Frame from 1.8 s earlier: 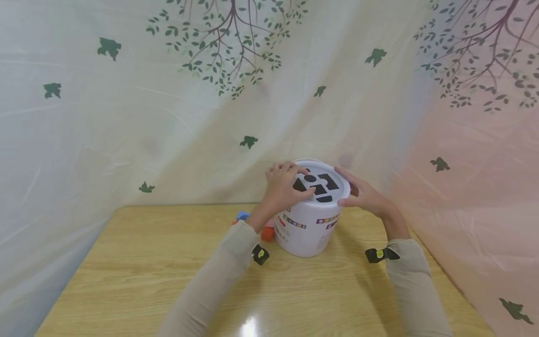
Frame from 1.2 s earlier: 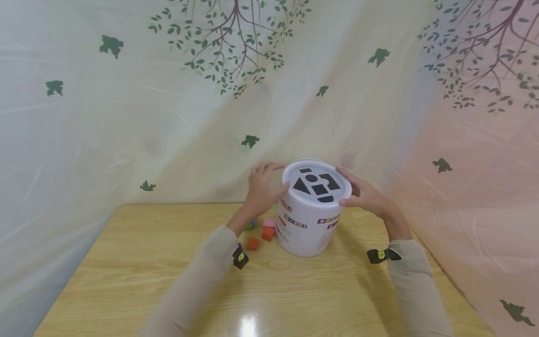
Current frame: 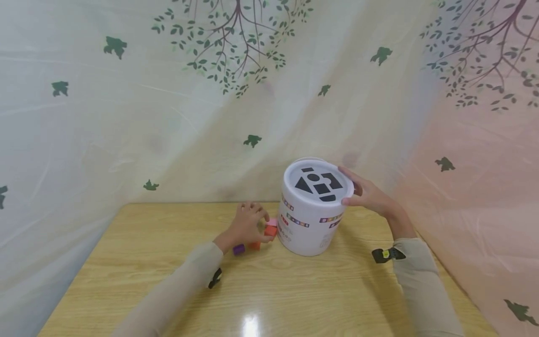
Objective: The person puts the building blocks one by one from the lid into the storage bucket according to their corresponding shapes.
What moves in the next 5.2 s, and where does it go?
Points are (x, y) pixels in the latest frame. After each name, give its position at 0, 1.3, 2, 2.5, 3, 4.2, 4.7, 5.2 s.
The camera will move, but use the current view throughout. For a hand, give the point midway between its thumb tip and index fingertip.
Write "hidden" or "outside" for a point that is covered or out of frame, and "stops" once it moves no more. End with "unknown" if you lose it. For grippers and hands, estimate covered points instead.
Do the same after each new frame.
orange cube block: (271, 231) (270, 232) (269, 230) (266, 214) (267, 189) (313, 174) (319, 181) (323, 181)
left hand: (272, 230) (268, 234) (268, 232) (263, 216) (263, 190) (310, 176) (316, 181) (319, 182)

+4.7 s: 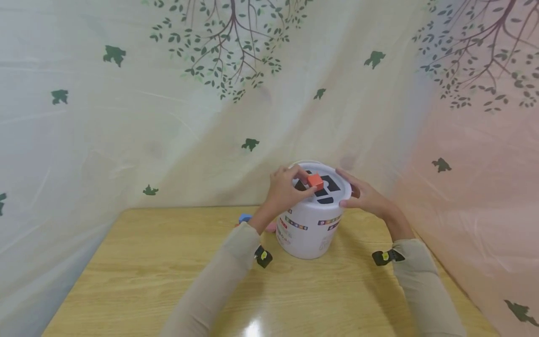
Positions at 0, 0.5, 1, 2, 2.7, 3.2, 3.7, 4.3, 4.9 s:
left hand: (313, 183) (316, 184) (316, 185) (313, 190) (296, 182) (271, 190) (259, 205) (249, 218) (254, 220)

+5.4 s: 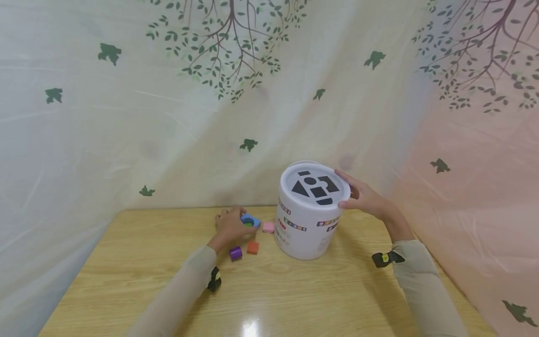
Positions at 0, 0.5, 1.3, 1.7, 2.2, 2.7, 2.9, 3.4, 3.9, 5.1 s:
blue arch block: (251, 220) (253, 222) (251, 214) (252, 198) (275, 175) (308, 166) (319, 166) (331, 168) (332, 172) hidden
left hand: (253, 221) (254, 224) (252, 215) (251, 197) (272, 172) (302, 164) (313, 164) (328, 167) (331, 171) (330, 176)

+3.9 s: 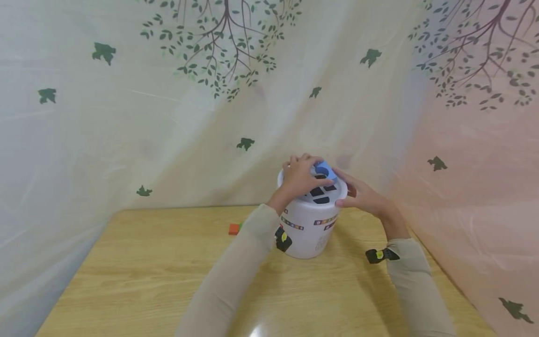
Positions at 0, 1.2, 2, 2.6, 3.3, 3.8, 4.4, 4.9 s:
left hand: (328, 170) (326, 175) (306, 168) (279, 171) (267, 214) (266, 226) stops

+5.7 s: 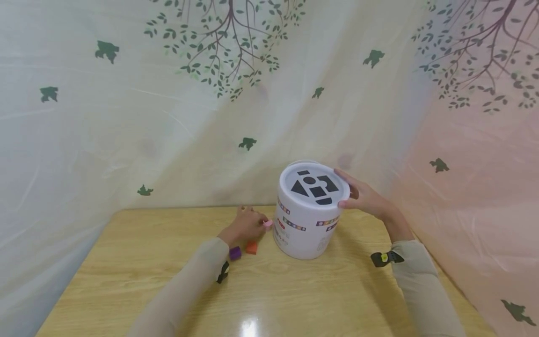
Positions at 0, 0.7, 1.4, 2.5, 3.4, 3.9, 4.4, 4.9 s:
pink half-round block: (268, 224) (265, 217) (268, 181) (326, 194) (325, 196) hidden hidden hidden
left hand: (271, 225) (268, 218) (271, 182) (327, 196) (326, 198) (325, 196) (303, 182) (271, 190)

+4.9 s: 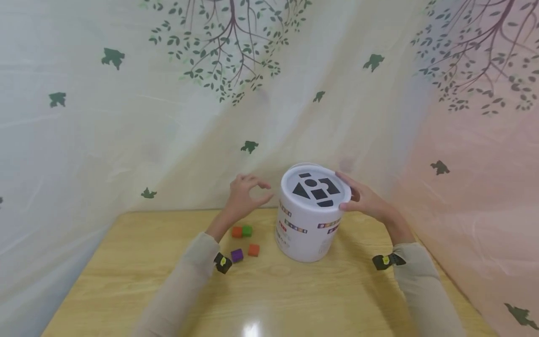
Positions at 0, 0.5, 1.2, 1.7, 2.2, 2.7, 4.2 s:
green block: (247, 231) (247, 231) (247, 231) (247, 231) (247, 230) (249, 225) (290, 178)
left hand: (272, 192) (253, 210) (246, 228) (246, 231) (246, 232) (247, 227) (287, 183)

